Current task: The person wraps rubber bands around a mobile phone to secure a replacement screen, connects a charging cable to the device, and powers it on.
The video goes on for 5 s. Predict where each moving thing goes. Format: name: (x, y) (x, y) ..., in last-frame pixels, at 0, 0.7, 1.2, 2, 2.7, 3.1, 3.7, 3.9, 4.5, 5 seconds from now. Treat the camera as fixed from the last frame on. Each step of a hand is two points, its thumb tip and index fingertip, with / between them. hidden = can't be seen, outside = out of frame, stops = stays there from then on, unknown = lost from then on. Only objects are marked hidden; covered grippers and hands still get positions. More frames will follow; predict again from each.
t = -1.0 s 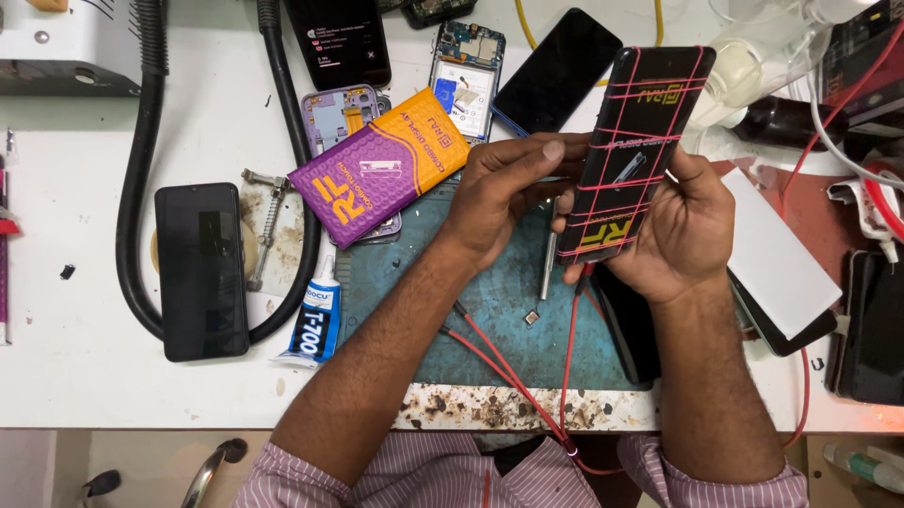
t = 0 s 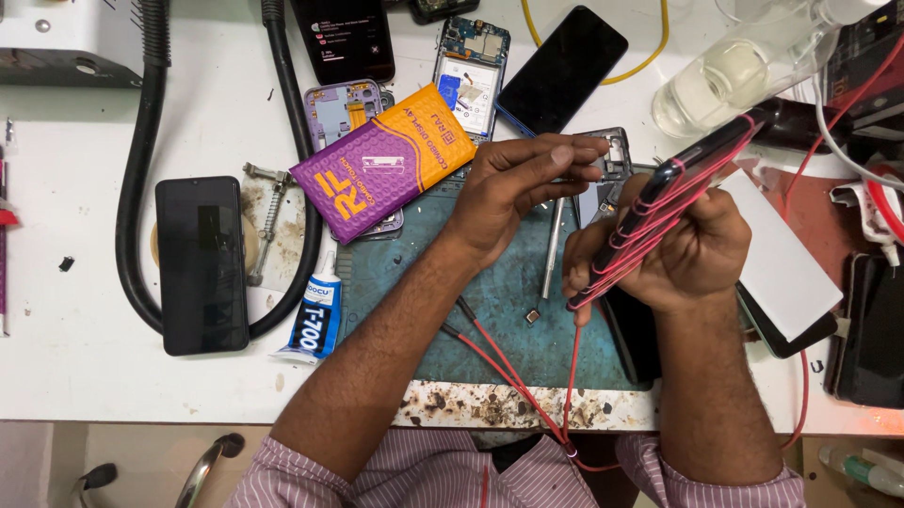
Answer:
phone wrapped in pink rubber bands: (664, 209) (659, 222) (643, 232) (590, 160) (590, 164) (590, 168) (585, 169) (584, 170) (584, 171) (595, 148)
red multi-head charging cable: (571, 375) (573, 379) (573, 380) (565, 368) (558, 371) (554, 372) (550, 369) (548, 369) (550, 370) (563, 364)
left hand: (561, 152)/(592, 148) (559, 154)/(590, 148) (560, 154)/(590, 148) (554, 130)/(566, 109) (583, 175)/(571, 104) (581, 177)/(574, 106) (587, 183)/(581, 108) (589, 186)/(582, 108) (582, 182)/(577, 108) (560, 152)/(560, 88)
right hand: (705, 192)/(632, 227) (701, 206)/(622, 239) (694, 217)/(606, 239) (650, 153)/(575, 139) (643, 170)/(575, 165) (637, 175)/(573, 162) (624, 185)/(570, 149) (620, 183)/(572, 146) (615, 189)/(570, 150) (657, 148)/(574, 138)

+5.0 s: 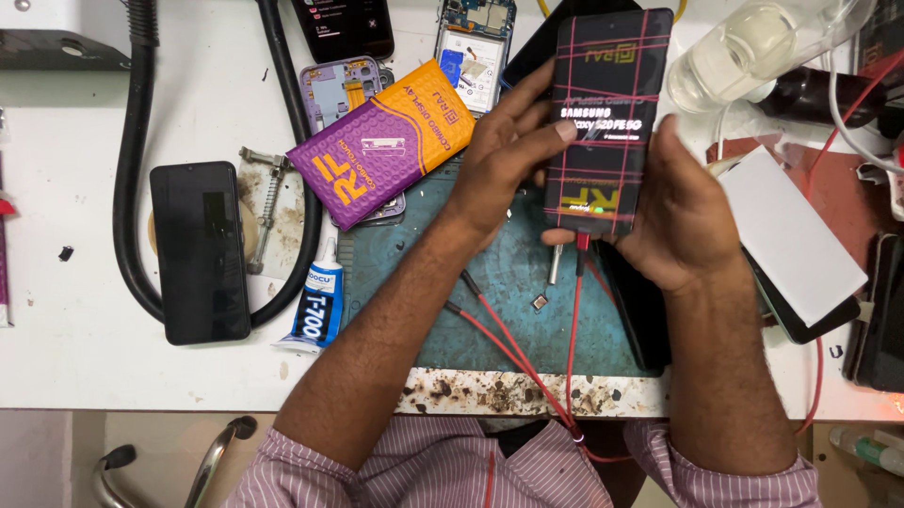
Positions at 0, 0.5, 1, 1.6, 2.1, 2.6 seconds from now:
phone wrapped in pink rubber bands: (605, 124) (586, 143) (548, 109) (537, 100) stops
red multi-head charging cable: (571, 353) (610, 366) (596, 346) (604, 350) stops
left hand: (567, 130)/(567, 59) (562, 166)/(604, 110) (526, 133)/(562, 83) (520, 111)/(547, 74) (527, 112)/(551, 77) (532, 117)/(553, 80)
right hand: (673, 123)/(582, 113) (664, 170)/(578, 160) (642, 148)/(596, 141) (549, 217)/(593, 198) (561, 210)/(591, 192) (564, 213)/(586, 180)

